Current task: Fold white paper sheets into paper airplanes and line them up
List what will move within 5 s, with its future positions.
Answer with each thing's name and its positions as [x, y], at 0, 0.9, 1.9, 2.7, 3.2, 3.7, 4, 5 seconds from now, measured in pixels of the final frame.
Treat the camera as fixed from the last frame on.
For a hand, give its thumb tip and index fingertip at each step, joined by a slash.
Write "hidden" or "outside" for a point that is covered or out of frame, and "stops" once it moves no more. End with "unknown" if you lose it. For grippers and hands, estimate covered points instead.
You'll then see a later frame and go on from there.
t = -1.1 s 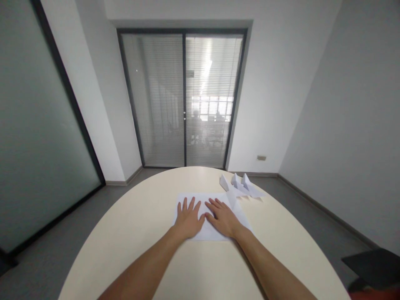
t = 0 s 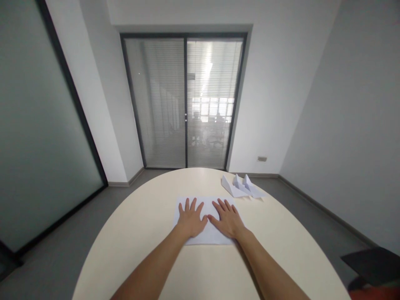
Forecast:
white paper sheet: [207, 220] [209, 216] [208, 220] [207, 220] [202, 213] [202, 211] [197, 207] [197, 208]
left hand: [207, 215]/[203, 203] [207, 212]/[203, 200] [200, 211]/[199, 198] [204, 211]/[202, 201] [200, 207]/[195, 198] [203, 210]/[197, 199] [199, 207]/[190, 198] [200, 207]/[192, 198]
right hand: [209, 215]/[214, 202] [215, 207]/[217, 198] [216, 210]/[216, 200] [217, 206]/[217, 203] [214, 209]/[213, 202] stops

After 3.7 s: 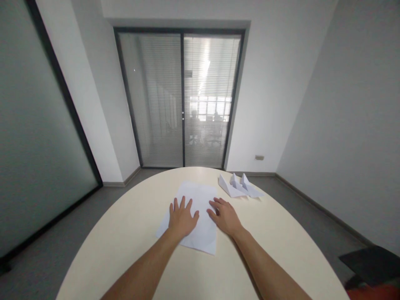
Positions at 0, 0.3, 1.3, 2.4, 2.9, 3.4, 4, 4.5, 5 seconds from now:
white paper sheet: [195, 213] [190, 210] [190, 210] [193, 210] [202, 211] [202, 211] [201, 197] [198, 204] [200, 210]
left hand: [197, 212]/[191, 200] [192, 209]/[183, 200] [193, 209]/[186, 199] [193, 209]/[187, 198] [192, 206]/[196, 199] [195, 202]/[198, 203] [189, 197]/[193, 195] [182, 196]/[189, 189] [199, 213]/[199, 203]
right hand: [209, 211]/[210, 202] [209, 210]/[210, 200] [208, 212]/[209, 205] [208, 210]/[207, 207] [214, 201]/[212, 202] [213, 205]/[215, 187] [217, 204]/[208, 197] [216, 214]/[201, 205] [206, 214]/[200, 212]

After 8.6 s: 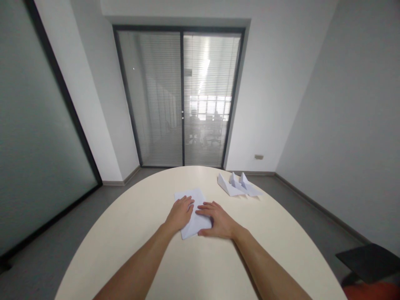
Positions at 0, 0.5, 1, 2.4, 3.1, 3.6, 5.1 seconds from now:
white paper sheet: [194, 212] [196, 209] [195, 204] [196, 207] [197, 210] stops
left hand: [193, 205]/[195, 201] [189, 196]/[194, 201] [189, 197]/[194, 202] [202, 220]/[207, 220] [196, 213]/[199, 203] [196, 211]/[197, 202] [202, 236]/[203, 203]
right hand: [200, 238]/[196, 213] [205, 207]/[203, 216] [198, 224]/[198, 220] [212, 207]/[207, 206] [207, 211]/[201, 208] [208, 221]/[196, 213] [205, 211]/[198, 214]

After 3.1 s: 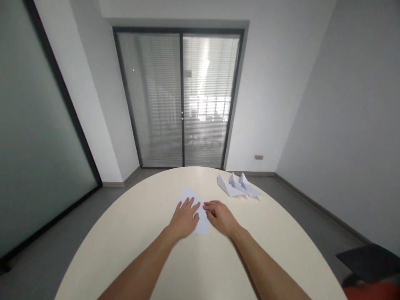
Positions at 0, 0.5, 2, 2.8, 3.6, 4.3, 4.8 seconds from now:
left hand: [196, 214]/[200, 204] [196, 212]/[197, 202] [202, 237]/[203, 204] [197, 208]/[199, 207] [192, 209]/[196, 207] [194, 211]/[200, 210] [196, 218]/[202, 208]
right hand: [208, 211]/[201, 208] [208, 222]/[196, 213] [206, 212]/[199, 215] [209, 203]/[203, 210] [207, 213]/[199, 211] [209, 220]/[198, 211] [203, 214]/[198, 212]

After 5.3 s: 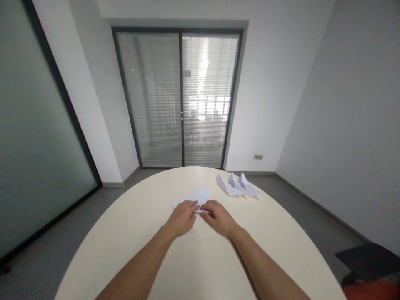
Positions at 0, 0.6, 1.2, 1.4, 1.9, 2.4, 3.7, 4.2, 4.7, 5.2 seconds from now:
white paper sheet: [198, 202] [200, 207] [202, 215] [202, 214] [202, 214] [202, 214] [200, 208] [201, 207] [200, 206] [198, 205]
left hand: [193, 213]/[202, 207] [196, 215]/[201, 214] [203, 225]/[208, 218] [203, 224]/[208, 214] [202, 223]/[205, 215] [202, 219]/[202, 202] [202, 218]/[194, 202] [200, 216]/[197, 203] [195, 211]/[190, 200] [203, 220]/[202, 206]
right hand: [203, 213]/[199, 211] [204, 211]/[201, 214] [208, 211]/[205, 203] [209, 209]/[205, 201] [211, 210]/[205, 199] [210, 210]/[203, 204] [213, 205]/[210, 208] [207, 210]/[203, 210] [206, 210]/[204, 204] [206, 210]/[205, 201]

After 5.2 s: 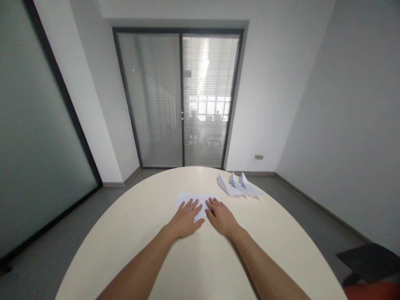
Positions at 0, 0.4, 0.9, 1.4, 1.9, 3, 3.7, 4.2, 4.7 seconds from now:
white paper sheet: [198, 205] [197, 203] [197, 202] [199, 200] [199, 198] [205, 208] [205, 214] [197, 204] [198, 205]
left hand: [203, 220]/[203, 206] [200, 213]/[202, 207] [199, 207]/[200, 209] [189, 205]/[192, 204] [187, 200]/[187, 199] [191, 212]/[199, 209] [198, 217]/[204, 216] [195, 212]/[200, 206] [198, 211]/[199, 205]
right hand: [207, 210]/[205, 202] [205, 211]/[203, 203] [207, 211]/[203, 205] [210, 202]/[208, 207] [215, 200]/[212, 199] [220, 205]/[216, 196] [210, 208]/[206, 205] [202, 221]/[201, 209] [203, 220]/[200, 208]

